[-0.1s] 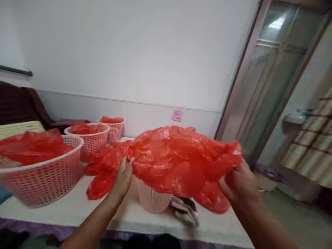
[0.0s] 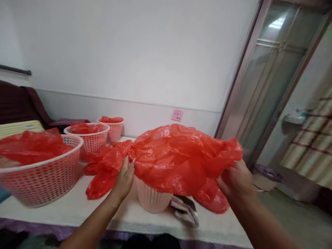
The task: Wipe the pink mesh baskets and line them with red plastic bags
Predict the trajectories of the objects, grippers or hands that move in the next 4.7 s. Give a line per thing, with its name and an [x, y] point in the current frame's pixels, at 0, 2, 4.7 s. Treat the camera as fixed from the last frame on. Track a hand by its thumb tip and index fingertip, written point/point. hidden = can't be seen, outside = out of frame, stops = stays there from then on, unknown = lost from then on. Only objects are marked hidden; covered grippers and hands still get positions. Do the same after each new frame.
red plastic bag: [179, 159] [155, 160] [158, 189]
pink mesh basket: [154, 196] [154, 196] [159, 187]
right hand: [226, 148]/[220, 148] [169, 154]/[165, 147] [192, 182]/[188, 185]

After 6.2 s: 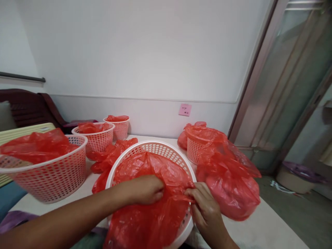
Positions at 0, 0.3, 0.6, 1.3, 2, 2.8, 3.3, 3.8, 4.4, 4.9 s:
red plastic bag: [148, 204] [146, 203] [146, 203] [144, 194] [142, 196] [163, 190] [166, 192] stops
pink mesh basket: [150, 190] [150, 192] [150, 190] [149, 187] [142, 192] [145, 199] [147, 199] stops
left hand: [167, 191]/[164, 191] [154, 161]/[157, 147] [162, 171]/[155, 166] [149, 153]/[146, 152] [150, 142]/[148, 145] [153, 139]/[148, 143] [155, 139]/[150, 144] [158, 140]/[152, 146] [159, 140]/[154, 145] [160, 141]/[155, 145]
right hand: [195, 198]/[186, 198] [191, 194]/[186, 199] [192, 193]/[184, 193] [191, 189]/[184, 192] [188, 196]/[184, 206] [189, 181]/[188, 170] [206, 173]/[200, 165] [184, 156]/[184, 161] [184, 156]/[187, 161] [185, 157]/[190, 162]

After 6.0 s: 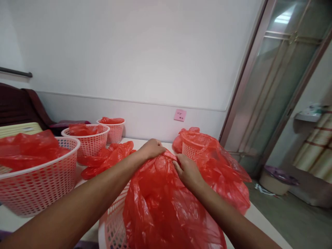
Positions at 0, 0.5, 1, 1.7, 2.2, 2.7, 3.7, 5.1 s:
red plastic bag: [167, 204] [168, 201] [165, 203] [163, 204] [162, 200] [161, 196] [158, 179] [161, 162]
pink mesh basket: [155, 211] [160, 209] [160, 209] [158, 210] [156, 208] [156, 205] [156, 190] [157, 181]
left hand: [167, 149]/[162, 153] [151, 148]/[148, 155] [131, 181]/[137, 175] [131, 168]/[138, 168] [128, 153]/[131, 151] [129, 158]/[131, 158] [123, 168]/[123, 166] [124, 159]/[125, 159]
right hand: [175, 161]/[176, 165] [179, 161]/[179, 165] [179, 162]/[179, 166] [179, 162]/[179, 166] [178, 161]/[178, 165] [178, 161]/[178, 165] [178, 154]/[180, 158] [185, 155]/[183, 159]

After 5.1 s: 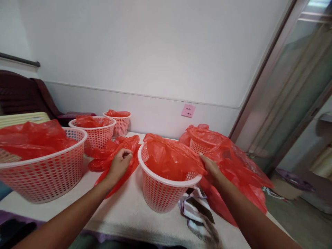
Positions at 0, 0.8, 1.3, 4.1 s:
red plastic bag: [170, 159] [172, 159] [169, 162] [168, 186]
pink mesh basket: [167, 180] [169, 184] [169, 182] [153, 195]
left hand: [132, 154]/[133, 154] [169, 166]/[166, 170] [156, 189]/[159, 189] unknown
right hand: [198, 153]/[194, 157] [204, 179]/[200, 173] [202, 180]/[199, 174] [190, 229]/[189, 227]

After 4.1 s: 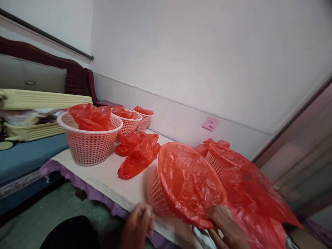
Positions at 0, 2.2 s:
red plastic bag: [191, 183] [188, 196]
pink mesh basket: [179, 185] [187, 201]
right hand: [209, 224]/[208, 222] [198, 227]/[188, 212]

